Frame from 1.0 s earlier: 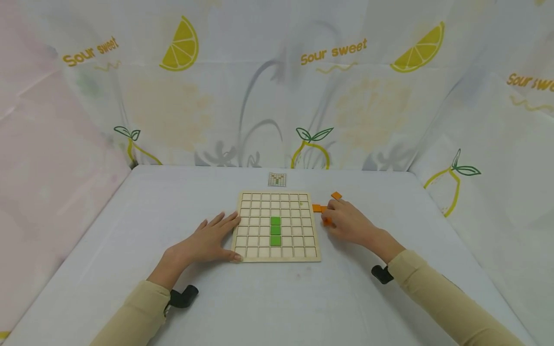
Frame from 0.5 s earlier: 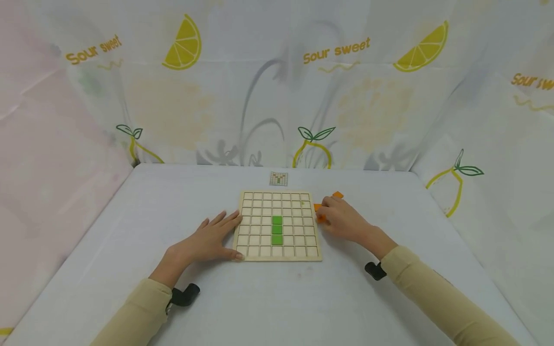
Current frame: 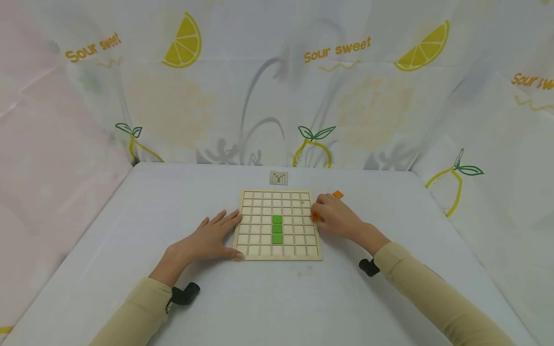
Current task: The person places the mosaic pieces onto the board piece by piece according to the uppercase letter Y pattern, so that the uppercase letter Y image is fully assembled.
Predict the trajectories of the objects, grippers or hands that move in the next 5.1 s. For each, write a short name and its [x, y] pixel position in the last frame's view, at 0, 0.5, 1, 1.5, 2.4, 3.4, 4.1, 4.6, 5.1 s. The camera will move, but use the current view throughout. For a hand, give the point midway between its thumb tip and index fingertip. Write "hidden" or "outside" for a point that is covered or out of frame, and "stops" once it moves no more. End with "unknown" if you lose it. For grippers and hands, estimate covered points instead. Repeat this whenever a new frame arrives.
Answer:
orange square mosaic tile: [316, 216] [308, 216] [302, 211] [296, 207] [281, 206] [268, 204] [262, 203] stops
right hand: [313, 219] [303, 218] [298, 214] [292, 210] [277, 209] [264, 204] [259, 204] [258, 204] [253, 205]

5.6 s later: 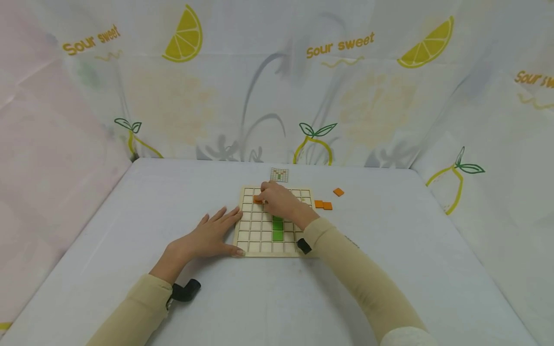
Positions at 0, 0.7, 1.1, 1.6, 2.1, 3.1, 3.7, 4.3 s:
right hand: [255, 200] [257, 201] [259, 201] [268, 204] [279, 204] [294, 206] [305, 205] [315, 206]

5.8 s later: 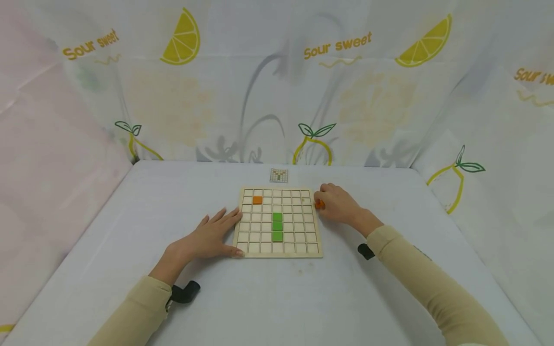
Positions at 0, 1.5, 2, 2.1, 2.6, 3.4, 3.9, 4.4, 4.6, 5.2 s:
orange square mosaic tile: [319, 205] [301, 200] [292, 201] [289, 202] [283, 204] [273, 206] [267, 207] stops
right hand: [316, 208] [297, 204] [287, 205] [285, 205] [279, 206] [269, 208] [263, 210] [262, 211] [263, 210] [269, 209]

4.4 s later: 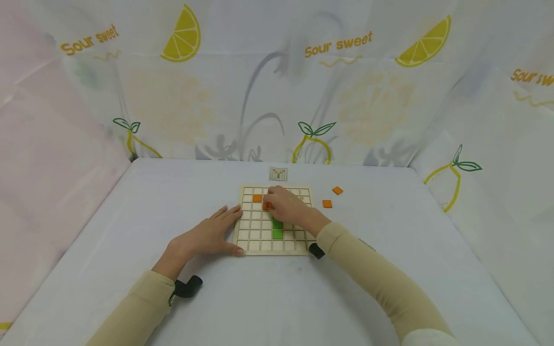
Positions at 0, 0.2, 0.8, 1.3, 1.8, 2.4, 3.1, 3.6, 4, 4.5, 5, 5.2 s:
right hand: [262, 209] [263, 208] [269, 207] [275, 208] [284, 207] [297, 205] [306, 204] [314, 204] [319, 203] [324, 206] stops

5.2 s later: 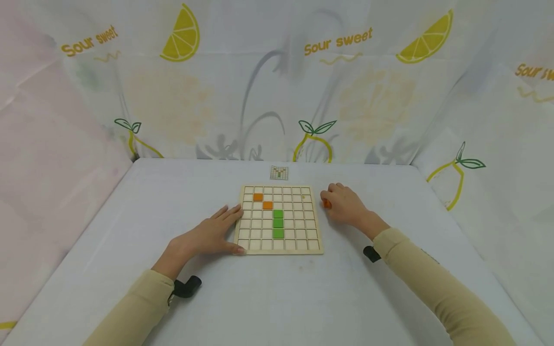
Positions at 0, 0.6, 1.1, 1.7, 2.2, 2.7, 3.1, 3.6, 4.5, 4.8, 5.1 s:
orange square mosaic tile: [327, 204] [323, 204] [320, 203] [315, 203] [310, 203] [305, 205] [301, 204] [297, 204] [290, 205] stops
right hand: [322, 206] [319, 206] [316, 205] [311, 206] [307, 207] [302, 208] [298, 207] [294, 208] [286, 209] stops

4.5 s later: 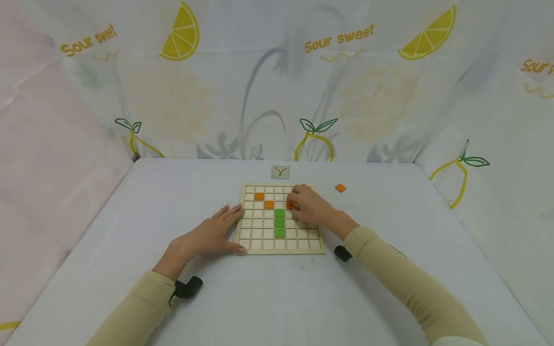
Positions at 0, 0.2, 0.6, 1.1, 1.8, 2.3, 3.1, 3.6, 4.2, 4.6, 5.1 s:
right hand: [287, 208] [285, 208] [285, 208] [288, 208] [297, 204] [303, 201] [317, 194] [326, 190] [334, 190] stops

